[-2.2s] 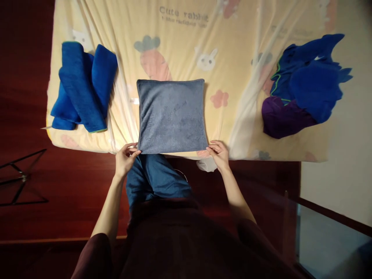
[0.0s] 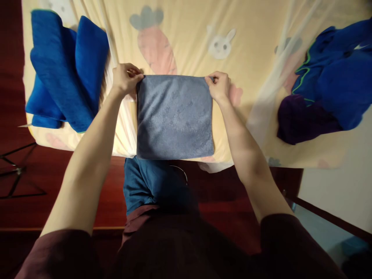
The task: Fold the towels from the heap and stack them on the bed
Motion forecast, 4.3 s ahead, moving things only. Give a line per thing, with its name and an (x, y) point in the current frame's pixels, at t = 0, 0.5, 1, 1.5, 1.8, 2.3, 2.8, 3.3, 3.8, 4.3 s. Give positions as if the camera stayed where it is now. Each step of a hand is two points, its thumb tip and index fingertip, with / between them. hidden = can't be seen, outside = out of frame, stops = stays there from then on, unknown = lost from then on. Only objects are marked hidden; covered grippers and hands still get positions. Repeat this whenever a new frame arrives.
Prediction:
left hand: (149, 73)/(139, 76) (145, 66)/(141, 64) (161, 86)/(150, 71) (163, 133)/(159, 114) (154, 153)/(150, 135) (141, 167)/(144, 154) (138, 159)/(146, 149) (137, 152)/(141, 147) (135, 148)/(137, 147) (135, 149)/(134, 147)
right hand: (203, 75)/(205, 80) (208, 74)/(211, 68) (193, 85)/(198, 74) (190, 129)/(192, 110) (191, 151)/(191, 135) (204, 162)/(202, 152) (208, 156)/(201, 146) (213, 155)/(206, 146) (213, 147)/(211, 148) (213, 147)/(211, 145)

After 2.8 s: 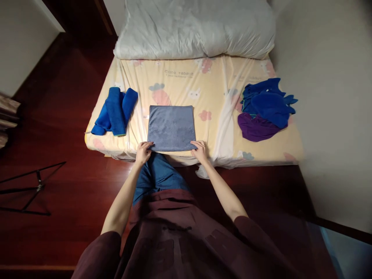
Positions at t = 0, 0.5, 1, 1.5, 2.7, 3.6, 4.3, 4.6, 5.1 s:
left hand: (149, 151)/(154, 145) (148, 146)/(151, 144) (148, 143)/(148, 144) (148, 144)/(147, 144) (154, 151)/(155, 139) (148, 153)/(154, 146) (148, 150)/(149, 146) (149, 148)/(148, 148) (148, 145)/(147, 148)
right hand: (196, 150)/(190, 143) (199, 149)/(194, 142) (197, 141)/(197, 145) (197, 141)/(197, 143) (190, 148)/(187, 140) (197, 152)/(191, 146) (199, 151)/(194, 145) (198, 148)/(196, 147) (197, 142)/(198, 148)

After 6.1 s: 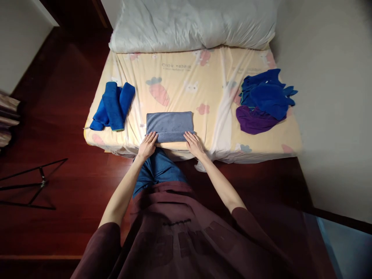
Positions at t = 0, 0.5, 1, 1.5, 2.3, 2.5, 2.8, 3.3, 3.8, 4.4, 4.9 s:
grey-blue towel: (170, 127) (170, 129) (171, 132) (171, 132) (171, 131) (171, 131) (170, 131) (171, 138) (171, 136) stops
left hand: (154, 146)/(159, 134) (151, 143)/(158, 136) (147, 145)/(150, 139) (148, 138)/(145, 135) (167, 145)/(169, 135) (158, 146)/(161, 134) (152, 142)/(157, 132) (149, 149)/(154, 140) (147, 139)/(145, 135) (147, 136)/(146, 135) (169, 141)/(168, 131)
right hand: (187, 143)/(182, 135) (191, 143)/(183, 134) (197, 144)/(191, 136) (195, 135)/(197, 132) (174, 143)/(170, 135) (184, 142)/(180, 132) (191, 140)/(186, 130) (196, 145)/(190, 136) (194, 136)/(195, 133) (195, 132)/(196, 131) (176, 134)/(174, 126)

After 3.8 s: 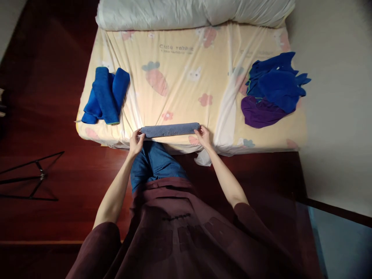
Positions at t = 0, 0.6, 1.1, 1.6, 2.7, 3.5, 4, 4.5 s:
grey-blue towel: (170, 130) (170, 129) (171, 128) (167, 129) (168, 127) (115, 87) (112, 87) (112, 81)
left hand: (144, 134)/(142, 129) (144, 131)/(143, 129) (168, 136)/(167, 125) (155, 144)/(151, 137) (151, 125)/(148, 126) (93, 72)/(93, 71) (88, 76)/(88, 74) unknown
right hand: (195, 130)/(196, 127) (196, 126)/(197, 124) (176, 129)/(173, 119) (189, 130)/(186, 122) (189, 133)/(189, 129) (126, 123)/(128, 116) (126, 121)/(128, 113) (128, 121)/(131, 102)

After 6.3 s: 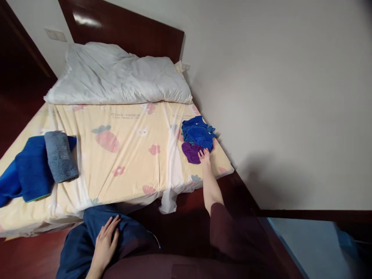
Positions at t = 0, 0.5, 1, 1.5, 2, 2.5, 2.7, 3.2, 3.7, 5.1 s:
long bright blue towel: (201, 137) (205, 133) (210, 128) (185, 137) (181, 142) (183, 152) (189, 143) (190, 144) (152, 198) (101, 222)
left hand: (117, 229)/(121, 220) (118, 227)/(122, 219) (119, 225)/(123, 218) (130, 213)/(133, 205) (141, 196)/(144, 187) (124, 197)/(127, 192) (157, 192)/(156, 182) (157, 189)/(160, 187) (166, 199)/(170, 194) (1, 235)/(15, 226)

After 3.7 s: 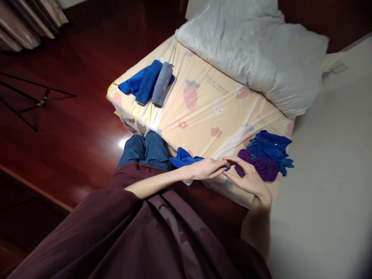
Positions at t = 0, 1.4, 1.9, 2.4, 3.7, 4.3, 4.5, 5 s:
long bright blue towel: (189, 159) (172, 142) (129, 136) (135, 127) (198, 155) (235, 103) (224, 109) (197, 136)
left hand: (226, 171)/(228, 170) (154, 104)/(155, 105) unknown
right hand: (225, 171)/(223, 160) (196, 184)/(198, 184) (179, 191)/(178, 192) (207, 187)/(204, 186) (266, 184)/(266, 183) (302, 153)/(302, 150) (275, 159)/(274, 157) (227, 174)/(225, 174)

